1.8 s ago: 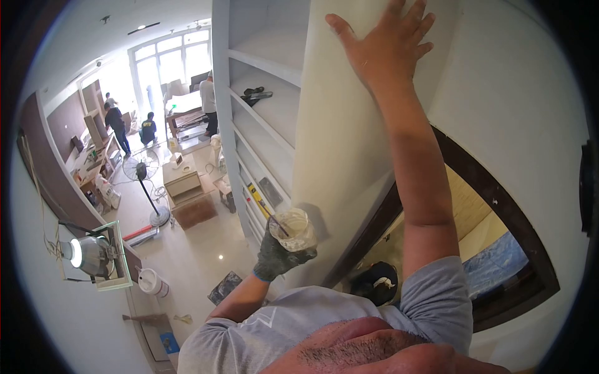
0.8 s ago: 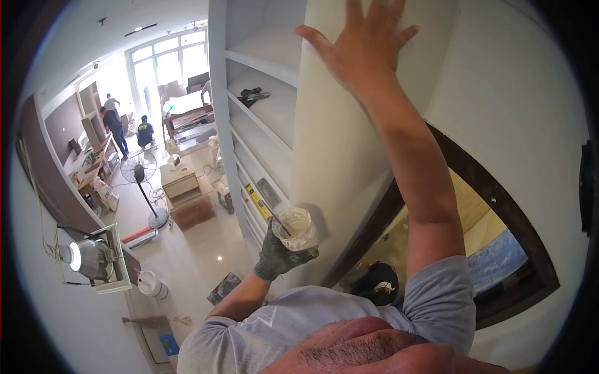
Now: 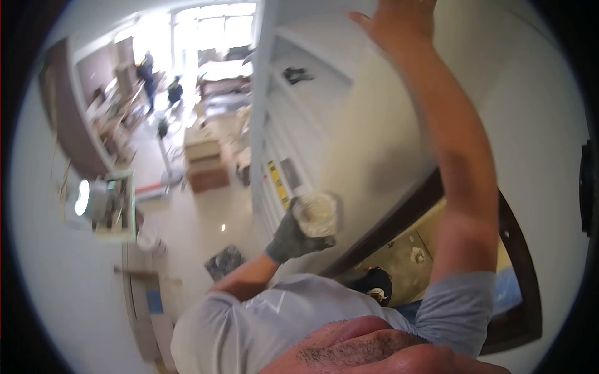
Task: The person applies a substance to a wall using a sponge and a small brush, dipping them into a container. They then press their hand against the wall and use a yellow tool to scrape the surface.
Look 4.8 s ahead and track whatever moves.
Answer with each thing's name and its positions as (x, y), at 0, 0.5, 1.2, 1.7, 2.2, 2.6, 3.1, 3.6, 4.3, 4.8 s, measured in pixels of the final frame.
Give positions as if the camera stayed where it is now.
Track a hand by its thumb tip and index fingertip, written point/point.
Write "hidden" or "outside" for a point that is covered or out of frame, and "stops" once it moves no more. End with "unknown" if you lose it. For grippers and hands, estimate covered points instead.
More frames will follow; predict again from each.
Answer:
clear plastic cup of paste: (316, 215) (313, 217) (304, 205) (347, 228) (352, 243) (350, 240) (354, 220) (344, 199) (336, 205) (334, 205)
small thin purple brush: (301, 204) (294, 199) (283, 190) (337, 210) (361, 233) (358, 229) (363, 207) (324, 184) (316, 192) (315, 193)
left hand: (298, 199)/(326, 202) (297, 211)/(321, 207) (323, 229)/(314, 197) (343, 256)/(348, 224) (336, 221)/(333, 228) (335, 209)/(333, 209) (355, 246)/(363, 202) (356, 223)/(347, 179) (345, 227)/(338, 189) (343, 226)/(336, 190)
right hand: (359, 17)/outside (323, 88)/(329, 68) (327, 188)/(335, 140) (338, 246)/(345, 213) (344, 259)/(352, 231) (343, 257)/(349, 227) (344, 242)/(371, 198) (448, 66)/(483, 64) (434, 27)/(482, 38) (434, 29)/(484, 30)

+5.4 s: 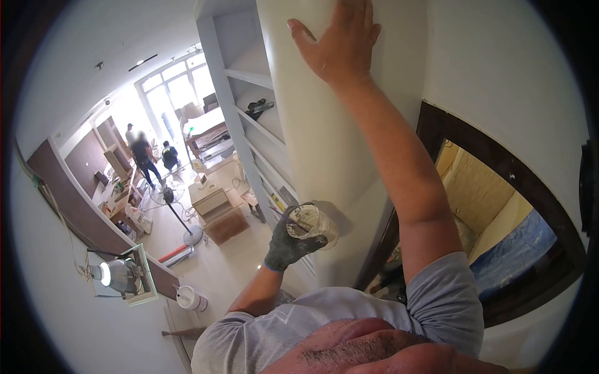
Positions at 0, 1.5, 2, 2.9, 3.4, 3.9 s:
right hand: (297, 22)/outside (307, 26)/outside (328, 12)/outside outside outside unknown

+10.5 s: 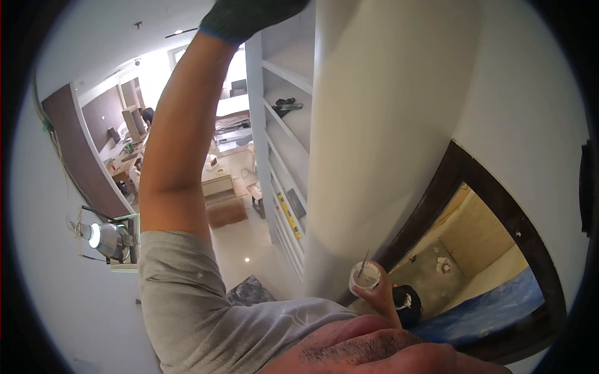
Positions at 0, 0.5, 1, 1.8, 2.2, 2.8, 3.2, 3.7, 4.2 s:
clear plastic cup of paste: (365, 279) (372, 286) (367, 284) (360, 285) (338, 271) (319, 271) (324, 265) (329, 241) (335, 203)
small thin purple brush: (363, 264) (369, 274) (365, 275) (357, 273) (331, 258) (307, 266) (304, 252) (283, 233) hidden
small yellow scraper tool: hidden hidden hidden (286, 65) (301, 254) (294, 254) (288, 253) (268, 236) (205, 146)
left hand: outside outside outside (280, 70)/(282, 64) (315, 261)/(315, 236) (305, 260)/(308, 254) (301, 255)/(303, 244) (284, 236)/(285, 225) (223, 137)/(223, 119)
right hand: (352, 289)/(369, 264) (358, 294)/(375, 272) (354, 295)/(373, 271) (348, 295)/(364, 269) (325, 285)/(336, 257) (308, 285)/(317, 256) (312, 278)/(326, 253) (318, 254)/(333, 225) (323, 211)/(332, 181)

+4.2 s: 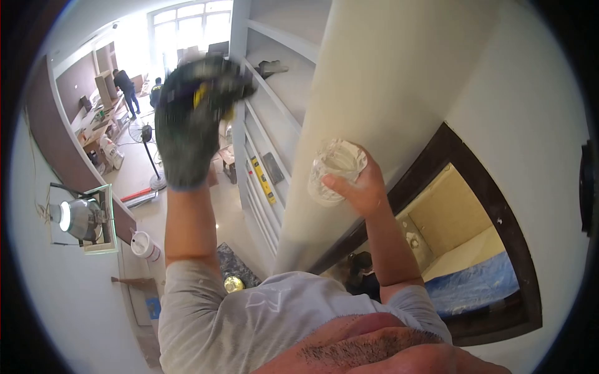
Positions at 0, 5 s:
left hand: (224, 85)/(224, 65) outside

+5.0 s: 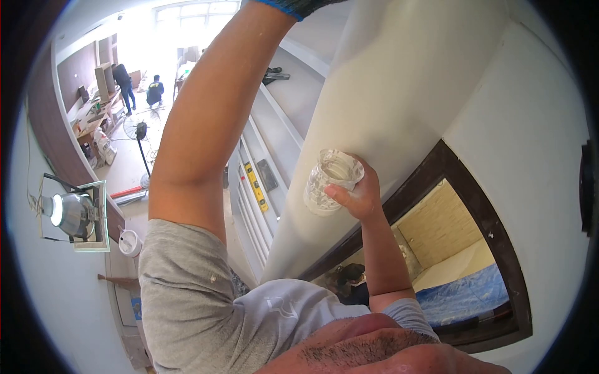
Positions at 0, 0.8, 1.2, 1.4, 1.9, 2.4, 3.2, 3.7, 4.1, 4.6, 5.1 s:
clear plastic cup of paste: (333, 180) (324, 195) (306, 174) (296, 173) (338, 209) (349, 198) stops
small thin purple brush: hidden (360, 180) (335, 158) (304, 161) (336, 207) (347, 200) (351, 197) stops
left hand: outside (330, 195)/(321, 143) (322, 213)/(305, 153) (313, 212)/(301, 156) (338, 242)/(345, 196) (348, 230)/(355, 188) (347, 234)/(357, 184) stops
right hand: (325, 189)/(331, 159) (323, 196)/(325, 168) (305, 194)/(312, 168) (330, 140)/(342, 84) (385, 9)/outside (394, 21)/outside (413, 17)/outside (347, 56)/(360, 8) (339, 36)/outside (343, 37)/outside (351, 41)/outside

